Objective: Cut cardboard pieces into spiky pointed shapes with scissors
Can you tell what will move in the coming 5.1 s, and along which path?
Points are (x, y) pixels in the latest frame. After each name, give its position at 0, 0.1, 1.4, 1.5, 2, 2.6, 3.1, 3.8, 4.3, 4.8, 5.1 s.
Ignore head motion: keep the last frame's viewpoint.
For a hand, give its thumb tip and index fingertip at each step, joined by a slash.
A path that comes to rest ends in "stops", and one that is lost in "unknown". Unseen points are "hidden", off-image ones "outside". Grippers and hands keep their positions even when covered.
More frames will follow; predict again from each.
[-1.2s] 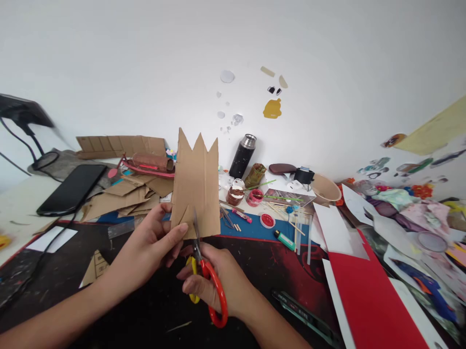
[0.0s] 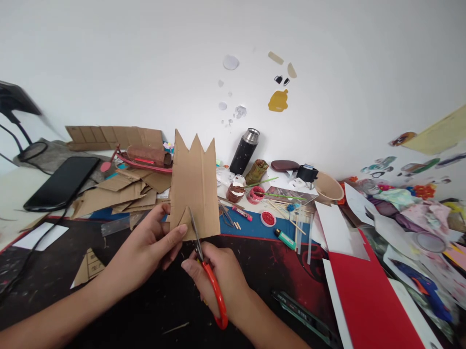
right hand: (180, 263)/(189, 269) (180, 263)/(189, 270) (184, 261)/(194, 274) (184, 261)/(193, 274) (167, 282)/(180, 265) (169, 275)/(180, 265) (175, 267)/(184, 269) (180, 261)/(189, 271) (183, 260)/(194, 272) stops

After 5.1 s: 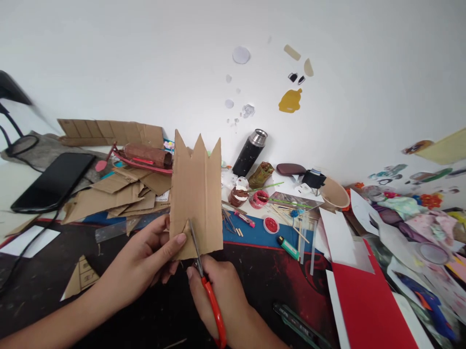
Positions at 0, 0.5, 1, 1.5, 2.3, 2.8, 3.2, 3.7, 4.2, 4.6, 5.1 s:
spiky brown cardboard piece: (197, 198) (197, 198) (199, 197) (187, 201) (187, 203) (189, 208) stops
scissors with red and yellow handles: (205, 281) (203, 280) (203, 271) (198, 278) (195, 286) (196, 288) (197, 288) (200, 284) (199, 284) (198, 288) (196, 289)
left hand: (191, 233)/(187, 235) (193, 231)/(187, 235) (190, 225)/(180, 233) (181, 213)/(174, 219) (177, 212)/(173, 216) (181, 219)/(173, 226) (186, 222)/(176, 228) (187, 221)/(175, 225) (186, 221)/(176, 226) stops
right hand: (186, 271)/(190, 284) (186, 273)/(192, 284) (179, 275)/(187, 278) (159, 305)/(177, 275) outside/(169, 270) (151, 329)/(171, 276) (151, 325)/(171, 277) (168, 288)/(180, 291) (175, 281)/(190, 295) (178, 279)/(182, 294) (181, 278)/(185, 295)

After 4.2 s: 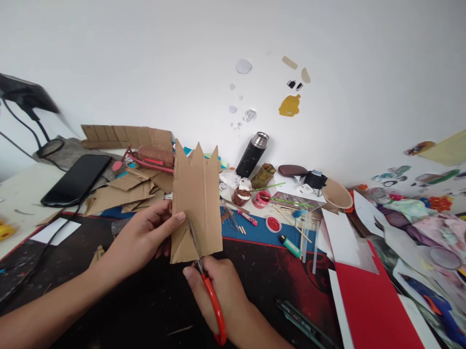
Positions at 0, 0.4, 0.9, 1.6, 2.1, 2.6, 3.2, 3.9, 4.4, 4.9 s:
right hand: (182, 271)/(195, 285) (185, 269)/(188, 284) (187, 269)/(191, 285) (185, 267)/(193, 284) (160, 302)/(179, 270) (164, 299)/(177, 266) (172, 282)/(178, 270) (178, 272)/(186, 285) (182, 271)/(188, 287) (183, 271)/(179, 282)

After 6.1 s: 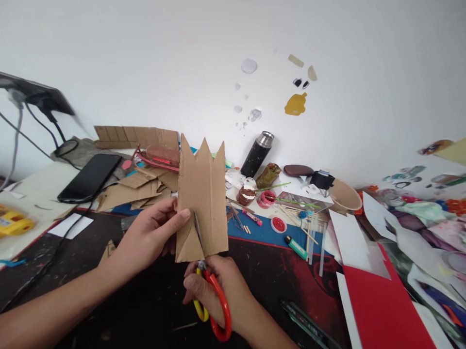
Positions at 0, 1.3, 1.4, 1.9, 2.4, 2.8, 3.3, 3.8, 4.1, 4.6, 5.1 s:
spiky brown cardboard piece: (202, 202) (206, 207) (206, 207) (205, 207) (204, 209) (202, 202) (125, 132) (177, 169) (189, 184) (192, 190) (185, 188)
scissors with red and yellow handles: (206, 273) (206, 282) (207, 282) (207, 281) (204, 281) (206, 271) (200, 274) (185, 269) stops
left hand: (195, 209)/(190, 215) (199, 215)/(193, 221) (201, 216)/(194, 221) (202, 216)/(194, 222) (201, 216)/(193, 221) (199, 212)/(189, 218) (131, 155)/(115, 160) (172, 183)/(166, 188) (191, 197)/(183, 202) (196, 205)/(192, 207) (197, 207)/(191, 206)
right hand: (179, 279)/(186, 283) (165, 298)/(185, 292) (165, 295)/(185, 292) (172, 280)/(186, 291) (174, 275)/(180, 283) (173, 277)/(186, 275) (168, 291)/(180, 270) (182, 289)/(182, 258) (187, 285)/(184, 255) (189, 287)/(184, 257) (186, 286)/(180, 262)

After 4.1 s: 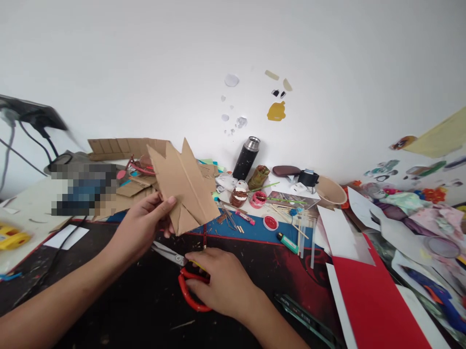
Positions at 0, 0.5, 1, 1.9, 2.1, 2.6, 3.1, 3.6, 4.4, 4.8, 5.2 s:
spiky brown cardboard piece: (182, 188) (185, 194) (178, 192) (182, 197) (183, 197) (186, 199) (183, 196) (185, 197) (185, 199) (187, 200) (187, 202)
left hand: (184, 200)/(177, 206) (189, 207)/(186, 210) (190, 209)/(185, 210) (195, 216)/(190, 216) (198, 220)/(193, 222) (196, 222)/(195, 225) (197, 225)/(195, 228) (197, 225)/(195, 225) (197, 226)/(196, 228) (199, 227)/(197, 232) (202, 229)/(199, 234)
right hand: (185, 286)/(181, 258) (186, 288)/(181, 260) (183, 287)/(177, 264) (204, 241)/(200, 248) (210, 236)/(207, 249) (210, 237)/(203, 248) (214, 234)/(204, 240) (213, 234)/(204, 240) (215, 233)/(205, 239) (214, 233)/(212, 245) (207, 235)/(206, 245)

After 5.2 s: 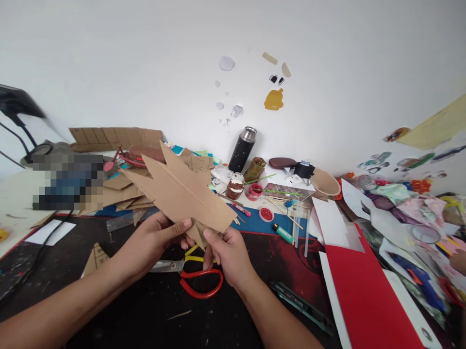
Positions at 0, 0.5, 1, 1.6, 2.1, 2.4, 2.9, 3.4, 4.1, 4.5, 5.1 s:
spiky brown cardboard piece: (181, 194) (177, 190) (175, 188) (178, 192) (170, 187) (166, 181) (142, 161) (145, 167) (128, 156) (127, 153) (133, 156)
scissors with red and yellow handles: (183, 268) (183, 268) (183, 268) (183, 268) (183, 268) (183, 268) (182, 267) (181, 268) (190, 250) (197, 229) (201, 236)
left hand: (196, 222)/(194, 226) (197, 223)/(191, 228) (191, 214)/(186, 215) (196, 221)/(189, 227) (193, 217)/(186, 224) (185, 209)/(181, 212) (166, 187)/(160, 187) (165, 187)/(162, 188) (147, 176)/(148, 181) (143, 171)/(144, 173) (120, 156)/(118, 163)
right hand: (202, 228)/(201, 237) (199, 228)/(202, 241) (203, 229)/(203, 239) (190, 236)/(196, 237) (199, 230)/(197, 237) (195, 236)/(193, 241) (184, 275)/(183, 255) (187, 281)/(186, 270) (188, 252)/(192, 247) (211, 225)/(196, 238) (221, 221)/(179, 244)

